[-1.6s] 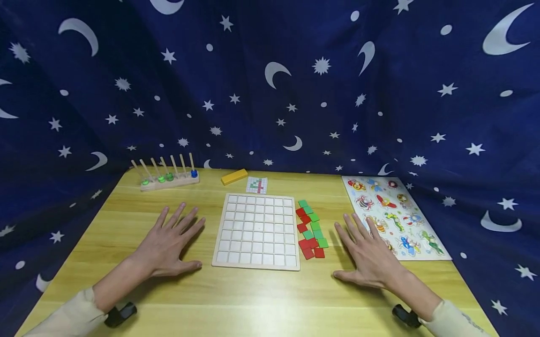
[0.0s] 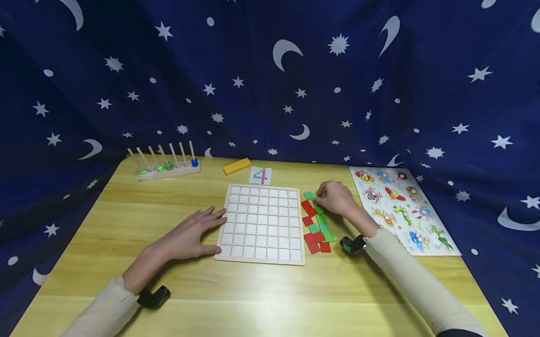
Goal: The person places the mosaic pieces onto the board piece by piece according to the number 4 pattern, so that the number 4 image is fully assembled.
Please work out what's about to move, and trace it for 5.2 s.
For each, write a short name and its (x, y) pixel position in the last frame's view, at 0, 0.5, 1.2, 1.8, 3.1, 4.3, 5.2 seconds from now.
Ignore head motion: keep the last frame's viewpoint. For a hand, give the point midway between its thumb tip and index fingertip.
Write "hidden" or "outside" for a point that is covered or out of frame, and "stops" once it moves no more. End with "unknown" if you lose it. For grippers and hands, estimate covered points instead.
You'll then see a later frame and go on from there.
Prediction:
green square mosaic tile: (315, 202) (320, 198) (304, 192) (279, 191) (273, 191) stops
green square mosaic tile: (309, 196) (309, 196) hidden hidden hidden (310, 190) (272, 196)
right hand: (323, 200) (326, 200) (308, 194) (283, 192) (281, 184) (316, 192) (277, 196)

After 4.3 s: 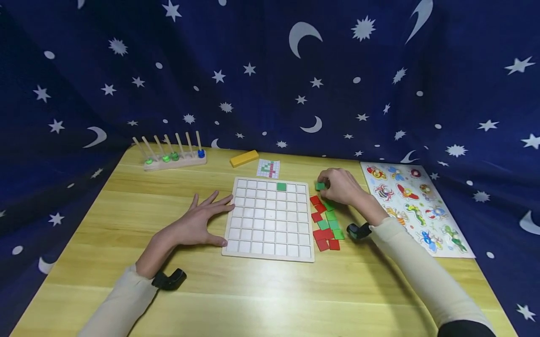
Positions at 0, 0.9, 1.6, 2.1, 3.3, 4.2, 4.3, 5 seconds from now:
green square mosaic tile: (320, 186) (281, 191) (272, 194) stops
right hand: (326, 188) (286, 192) (277, 196) (279, 199) (339, 204) stops

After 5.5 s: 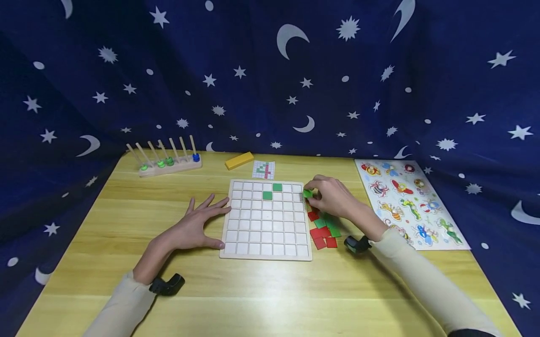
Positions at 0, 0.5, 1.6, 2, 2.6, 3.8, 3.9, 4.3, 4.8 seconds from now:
light green square mosaic tile: (308, 195) (275, 200) (255, 204) stops
light green square mosaic tile: (328, 213) (328, 213) (328, 213) hidden hidden (328, 212) (328, 212) (330, 208) (312, 207)
right hand: (312, 196) (280, 202) (265, 211) (273, 203) (311, 199) (337, 212) (337, 213) (338, 210) (319, 210)

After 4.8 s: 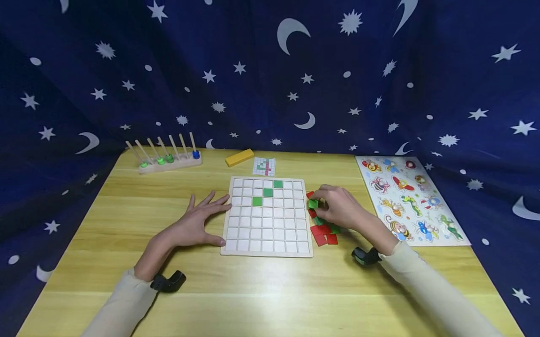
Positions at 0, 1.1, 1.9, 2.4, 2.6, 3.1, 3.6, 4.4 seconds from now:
light green square mosaic tile: (313, 204) (270, 207) (246, 212) stops
right hand: (320, 207) (275, 210) (252, 215) (255, 218) (252, 218) (262, 214) (305, 206) (338, 220)

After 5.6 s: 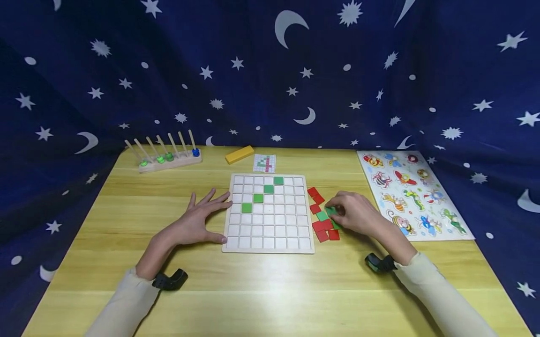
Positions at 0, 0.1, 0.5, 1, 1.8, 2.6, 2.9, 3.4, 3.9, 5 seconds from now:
green square mosaic tile: (332, 212) (331, 212) (328, 203) (295, 211) (266, 217) (247, 218) stops
right hand: (335, 213) (335, 213) (332, 206) (299, 213) (268, 220) (250, 222) (250, 223) (251, 222) (287, 219) (349, 225)

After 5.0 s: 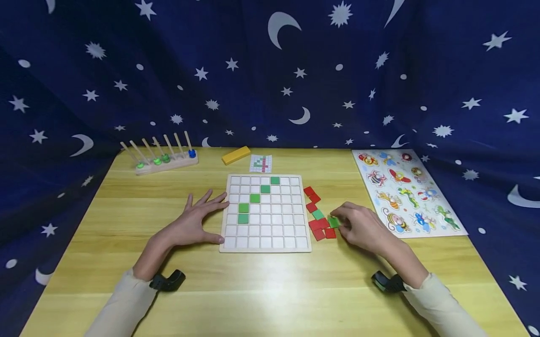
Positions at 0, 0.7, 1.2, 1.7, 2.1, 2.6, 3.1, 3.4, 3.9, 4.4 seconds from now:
light green square mosaic tile: (334, 222) (335, 222) (322, 214) (293, 215) (278, 217) (262, 219) (255, 220) stops
right hand: (344, 223) (345, 224) (329, 215) (298, 219) (283, 220) (268, 221) (260, 222) (259, 224) (265, 220) (292, 216)

